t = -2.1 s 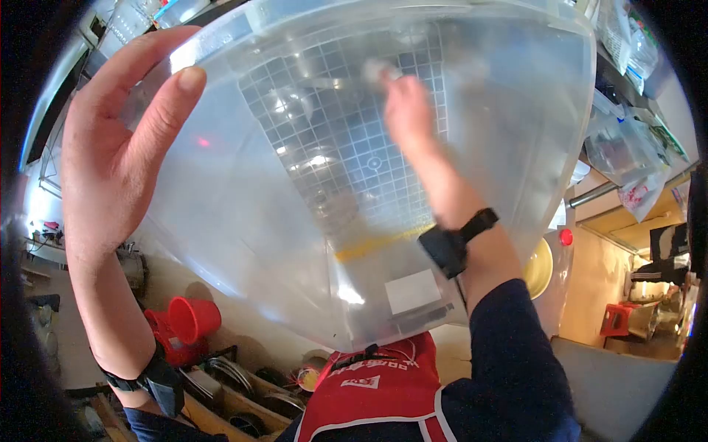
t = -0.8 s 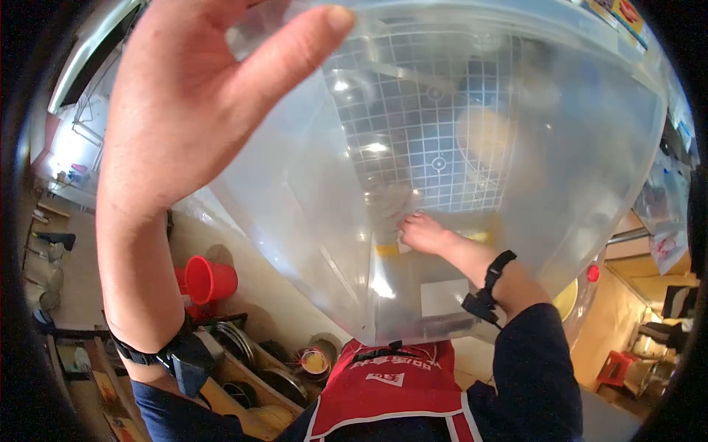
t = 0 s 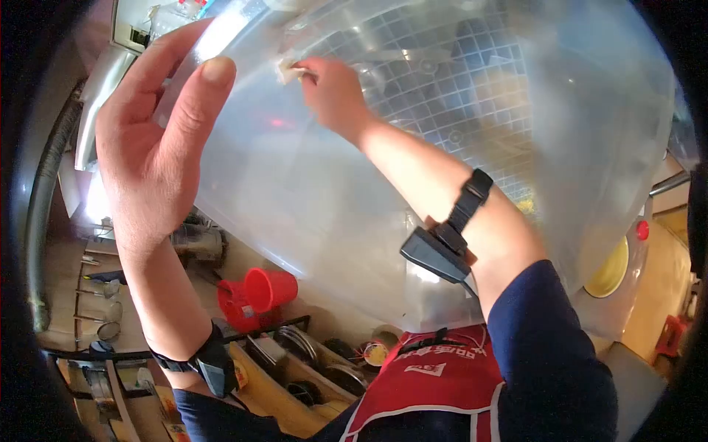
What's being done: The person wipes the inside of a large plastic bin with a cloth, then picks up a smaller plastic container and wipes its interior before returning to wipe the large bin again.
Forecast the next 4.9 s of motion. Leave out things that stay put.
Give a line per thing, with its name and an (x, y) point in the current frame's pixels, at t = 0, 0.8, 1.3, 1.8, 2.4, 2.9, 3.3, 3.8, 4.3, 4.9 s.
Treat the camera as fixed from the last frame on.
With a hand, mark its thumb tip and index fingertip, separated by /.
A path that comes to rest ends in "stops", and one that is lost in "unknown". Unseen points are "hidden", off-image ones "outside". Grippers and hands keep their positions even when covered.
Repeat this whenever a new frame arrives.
large translucent plastic bin: (442, 144) (420, 128) (450, 128) (453, 139) (422, 142) (430, 155) (395, 194) (390, 202) (387, 209) (414, 157)
stained white wiping cloth: (290, 72) (334, 75) (211, 131) (378, 32) (269, 184) (250, 151) (400, 297) (408, 273) (415, 245) (422, 266)
left hand: (216, 74)/(207, 33) (213, 62)/(205, 29) (217, 38)/(219, 10) (186, 22)/(245, 10) (168, 37)/(247, 10) (193, 20)/(243, 4) (223, 27)/(255, 14) unknown
right hand: (315, 83)/(306, 75) (341, 94)/(338, 93) (268, 128)/(235, 117) (352, 42)/(362, 30) (290, 153)/(281, 160) (291, 135)/(274, 136) (410, 295)/(403, 297) unknown

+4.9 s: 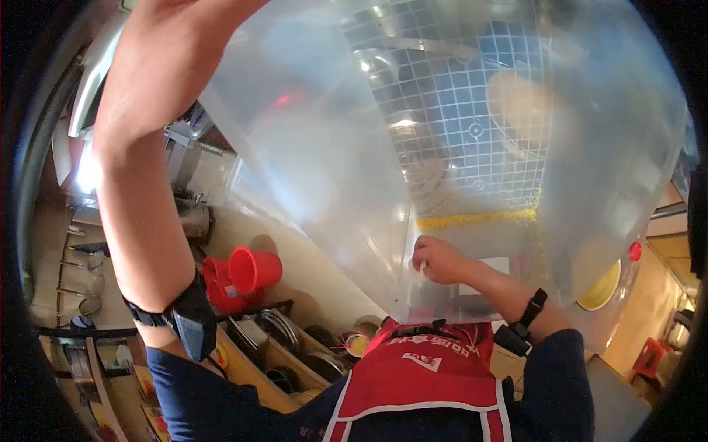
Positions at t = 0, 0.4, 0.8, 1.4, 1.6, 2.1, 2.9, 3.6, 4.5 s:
large translucent plastic bin: (459, 135) (480, 110) (469, 108) (471, 95) (478, 101) (469, 101) (412, 104) hidden (559, 128)
stained white wiping cloth: (420, 259) (351, 90) (421, 213) (403, 170) (424, 125) (407, 117) (411, 89) hidden (512, 27)
right hand: (424, 251)/(414, 255) (375, 103)/(363, 97) (428, 212)/(419, 216) (412, 157)/(399, 157) (427, 128)/(421, 113) (417, 117)/(408, 106) (433, 108)/(419, 97) unknown

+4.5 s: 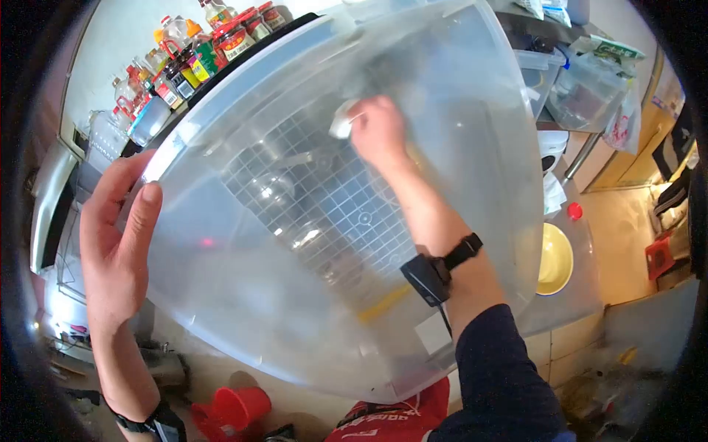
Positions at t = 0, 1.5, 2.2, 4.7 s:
large translucent plastic bin: (354, 210) (323, 215) (273, 217) (287, 217)
stained white wiping cloth: (345, 119) (246, 188) (331, 125) (240, 158)
left hand: (155, 183)/(158, 160) (159, 174)/(160, 151) (163, 169)/(164, 142) (171, 148)/(171, 124)
right hand: (359, 114)/(353, 111) (262, 183)/(255, 175) (326, 127)/(322, 112) (251, 162)/(244, 156)

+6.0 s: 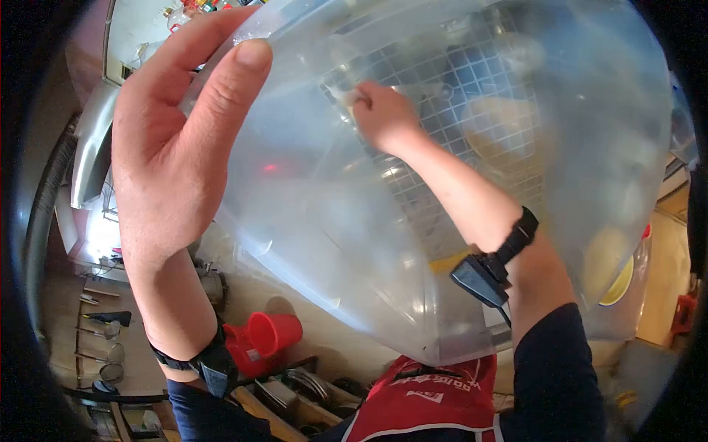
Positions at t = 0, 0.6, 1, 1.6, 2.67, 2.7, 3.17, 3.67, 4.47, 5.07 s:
large translucent plastic bin: (448, 166) (457, 165) (478, 175) (462, 193) (418, 300) (411, 316) (374, 434) outside (516, 195) (516, 161)
stained white wiping cloth: (353, 98) (318, 88) (271, 169) (311, 171) (522, 236) (526, 233) (498, 110) (101, 213) (493, 294) (485, 34)
left hand: (271, 49)/(277, 5) (260, 58)/(260, 17) (267, 49)/(267, 15) (258, 48)/(256, 16) (231, 129)/(208, 40) (225, 146)/(197, 59) (246, 343)/(177, 210) (106, 245)/(98, 172) (520, 278)/(527, 238) (494, 35)/(481, 33)
right hand: (360, 104)/(361, 110) (317, 100)/(310, 100) (307, 178)/(285, 174) (328, 173)/(318, 169) (527, 242)/(527, 221) (531, 240)/(531, 218) (510, 252)/(489, 56) (289, 286)/(288, 199) (672, 144)/(663, 131) (661, 142)/(655, 121)

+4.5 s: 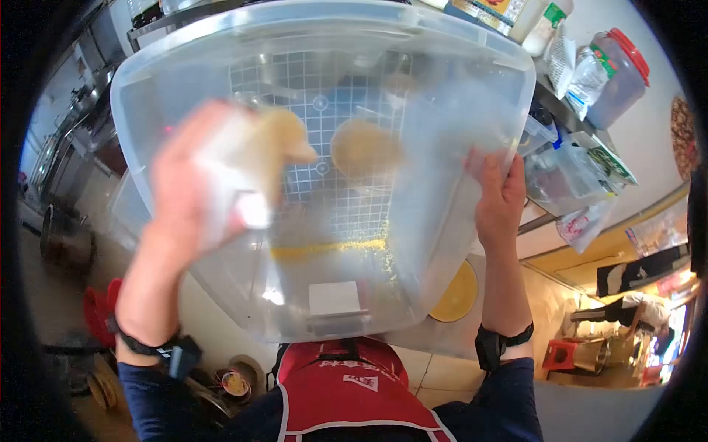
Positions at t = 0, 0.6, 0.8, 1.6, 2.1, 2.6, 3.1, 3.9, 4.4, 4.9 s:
large translucent plastic bin: (323, 168) (336, 149) (341, 141) (347, 168) (332, 166) (354, 161) (349, 159) (342, 160) (346, 159) (349, 162)
stained white wiping cloth: (246, 166) (369, 65) (383, 54) (401, 89) (385, 64) (476, 101) (497, 98) (443, 103) (429, 81) (417, 171)
left hand: (269, 170)/(266, 133) (375, 67)/(368, 63) (390, 55)/(386, 51) (388, 84)/(394, 81) (383, 69)/(379, 61) (453, 102)/(462, 93) (474, 100)/(486, 91) (434, 104)/(438, 99) (414, 86)/(418, 83) (410, 168)/(413, 167)
right hand: (493, 155)/(487, 147) (487, 158)/(488, 145) (488, 160)/(487, 148) (474, 175)/(474, 157) (473, 182)/(474, 168) (484, 176)/(484, 165) (488, 174)/(488, 164) (487, 180)/(488, 171) (489, 180)/(491, 166) (487, 185)/(493, 166)

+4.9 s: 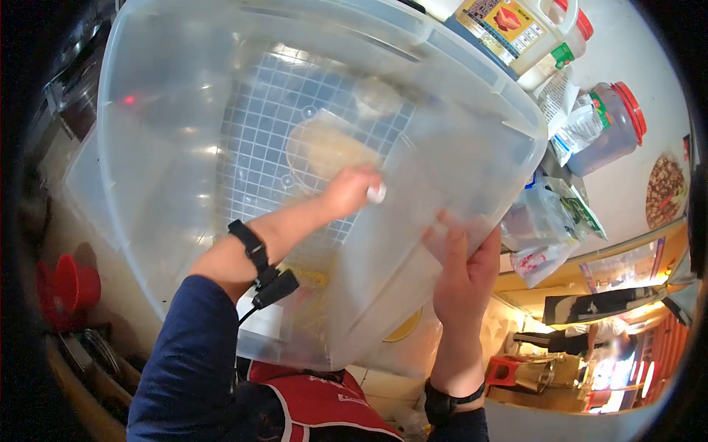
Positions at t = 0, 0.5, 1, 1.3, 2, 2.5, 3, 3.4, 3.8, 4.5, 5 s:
large translucent plastic bin: (301, 182) (289, 181) (291, 180) (293, 187) (291, 197) (281, 200) (278, 190) (286, 178) (289, 173) (290, 188) (293, 185)
stained white wiping cloth: (376, 192) (419, 119) (388, 154) (403, 176) (436, 234) (337, 323) (376, 190) (341, 256) (392, 114) (336, 230) (308, 212)
left hand: (368, 188)/(372, 187) (398, 119)/(406, 114) (371, 156)/(379, 155) (392, 183)/(396, 181) (408, 236)/(417, 241) (327, 317)/(328, 320) (364, 187)/(371, 185) (332, 243)/(334, 246) (387, 121)/(396, 116) (317, 232)/(326, 226) (297, 221)/(307, 215)
right hand: (453, 234)/(464, 212) (457, 228)/(462, 210) (456, 226)/(463, 206) (455, 220)/(461, 208) (457, 224)/(463, 214) (461, 226)/(464, 200) (458, 227)/(463, 201) (459, 217)/(465, 194) (454, 228)/(461, 205) (458, 227)/(463, 202) (458, 224)/(466, 201)

